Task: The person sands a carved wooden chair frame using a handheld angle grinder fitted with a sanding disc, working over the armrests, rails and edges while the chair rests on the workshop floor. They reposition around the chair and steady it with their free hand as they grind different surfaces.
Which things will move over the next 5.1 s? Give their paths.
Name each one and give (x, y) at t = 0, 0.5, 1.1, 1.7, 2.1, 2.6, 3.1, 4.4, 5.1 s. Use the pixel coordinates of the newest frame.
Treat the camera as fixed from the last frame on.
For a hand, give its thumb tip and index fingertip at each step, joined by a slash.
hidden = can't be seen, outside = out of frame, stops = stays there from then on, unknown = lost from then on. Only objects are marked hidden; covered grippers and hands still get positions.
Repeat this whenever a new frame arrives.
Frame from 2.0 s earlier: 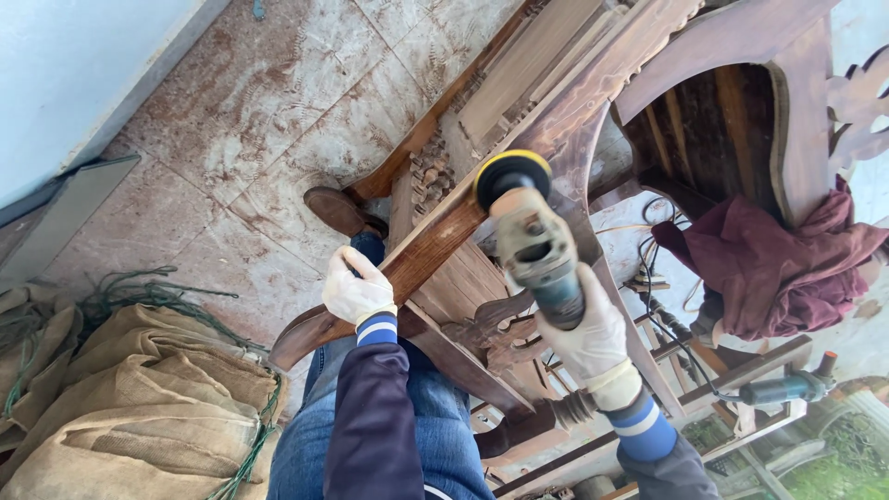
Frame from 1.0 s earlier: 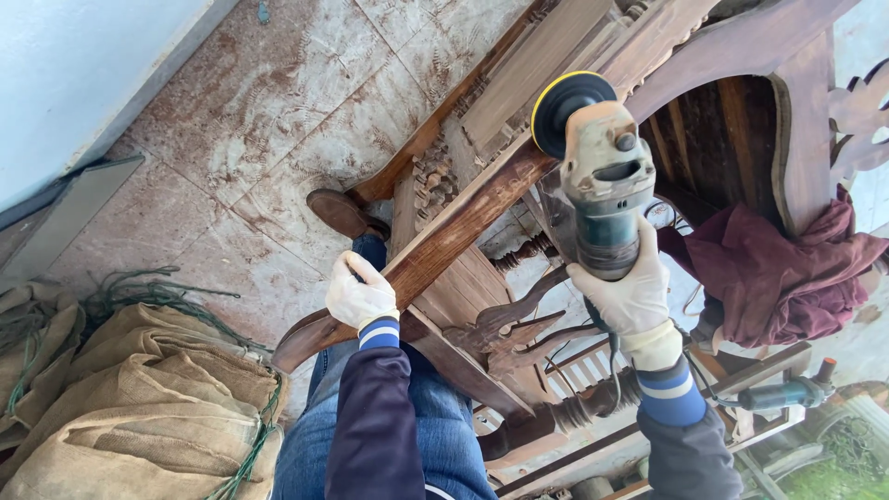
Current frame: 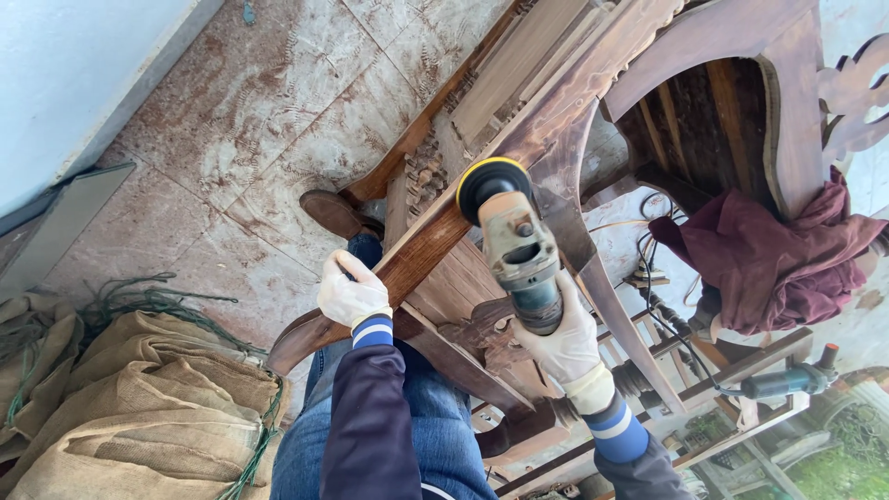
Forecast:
teal angle grinder with yellow sanding disc: (518, 250) (537, 245) (521, 227) (475, 284) (504, 273) (490, 287) (497, 273) (515, 272) (463, 309)
left hand: (342, 249)/(341, 250) (343, 247)/(341, 249) (340, 249)/(340, 250) (340, 253)/(337, 251) (307, 303)/(287, 306) (299, 310)/(282, 315) (300, 310)/(288, 314) (298, 302)/(289, 305) (303, 303)/(300, 307)
right hand: (513, 319)/(549, 269) (525, 315)/(561, 271) (516, 300)/(554, 250) (490, 343)/(516, 296) (507, 348)/(536, 297) (507, 359)/(527, 303) (515, 346)/(536, 289) (524, 343)/(551, 288) (502, 369)/(510, 312)

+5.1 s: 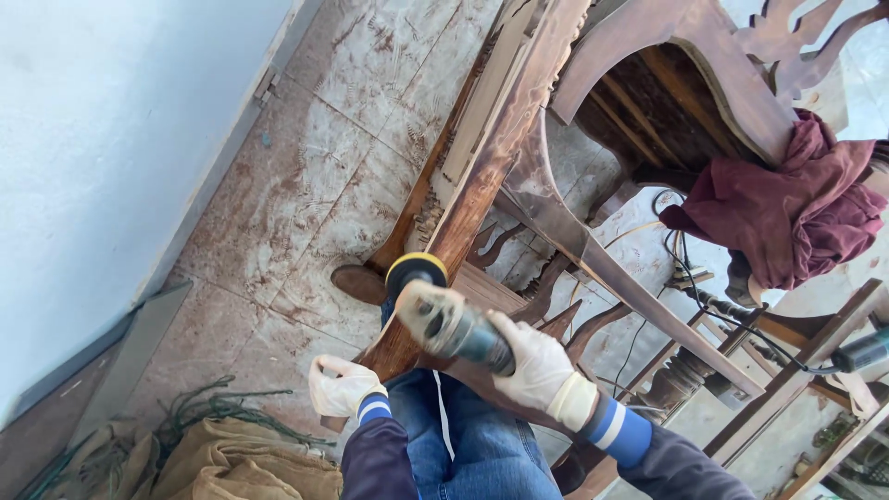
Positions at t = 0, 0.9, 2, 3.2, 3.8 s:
teal angle grinder with yellow sanding disc: (447, 321) (520, 177) (548, 152) (542, 138) (573, 66)
right hand: (496, 370)/(491, 314) (517, 263)/(545, 208) (532, 231)/(565, 181) (530, 219)/(565, 169) (550, 155)/(590, 102)

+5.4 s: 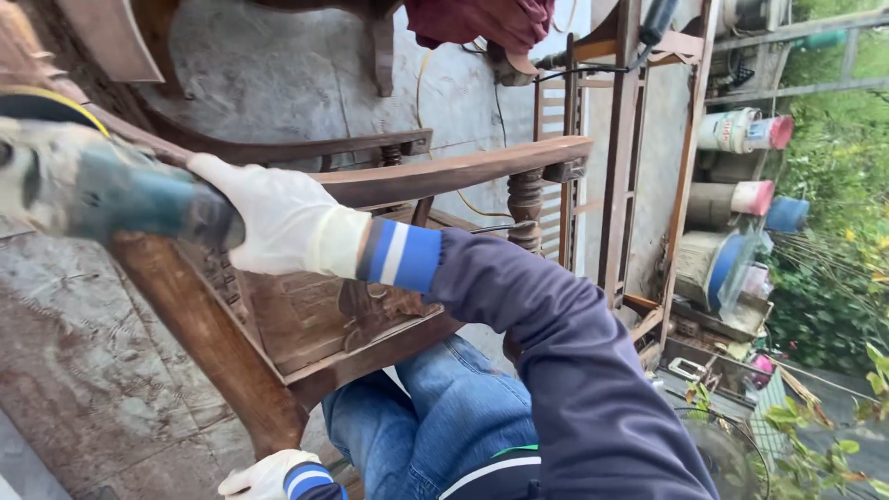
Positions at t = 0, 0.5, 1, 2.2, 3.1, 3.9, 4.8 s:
teal angle grinder with yellow sanding disc: (90, 183) (35, 279) (120, 173) (163, 265) (187, 193) outside (158, 239)
right hand: (230, 243)/(188, 161) (207, 304)/(144, 233) (229, 241)/(191, 163) (254, 319)/(221, 256) (248, 282)/(238, 203) (104, 160)/(70, 61) (245, 308)/(223, 235)

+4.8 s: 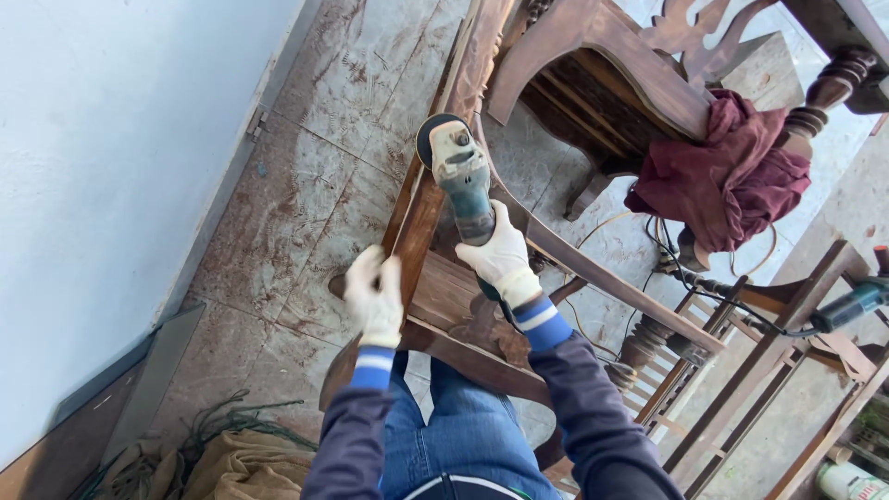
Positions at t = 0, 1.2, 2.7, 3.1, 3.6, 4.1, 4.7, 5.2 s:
teal angle grinder with yellow sanding disc: (461, 179) (461, 245) (522, 486) outside outside outside outside outside
left hand: (390, 264)/(373, 251) (507, 298)/(467, 271) outside/(520, 467) outside outside outside outside outside
right hand: (460, 248)/(484, 204) (471, 338)/(489, 297) outside outside outside outside outside outside

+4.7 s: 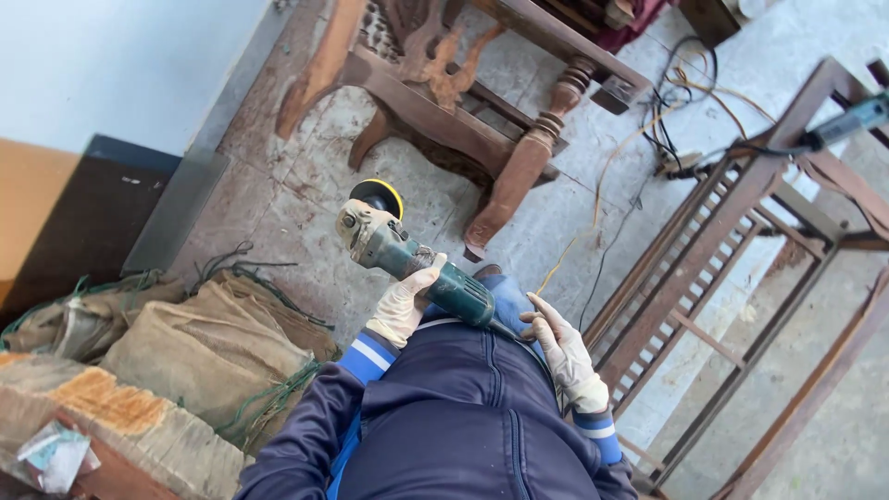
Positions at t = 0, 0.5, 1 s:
teal angle grinder with yellow sanding disc: (404, 258) (407, 197) (438, 96)
left hand: (432, 273)/(433, 251) (431, 199)/(434, 187) (450, 90)/(450, 86)
right hand: (536, 321)/(531, 294) (530, 185)/(520, 170) (572, 53)/(564, 66)

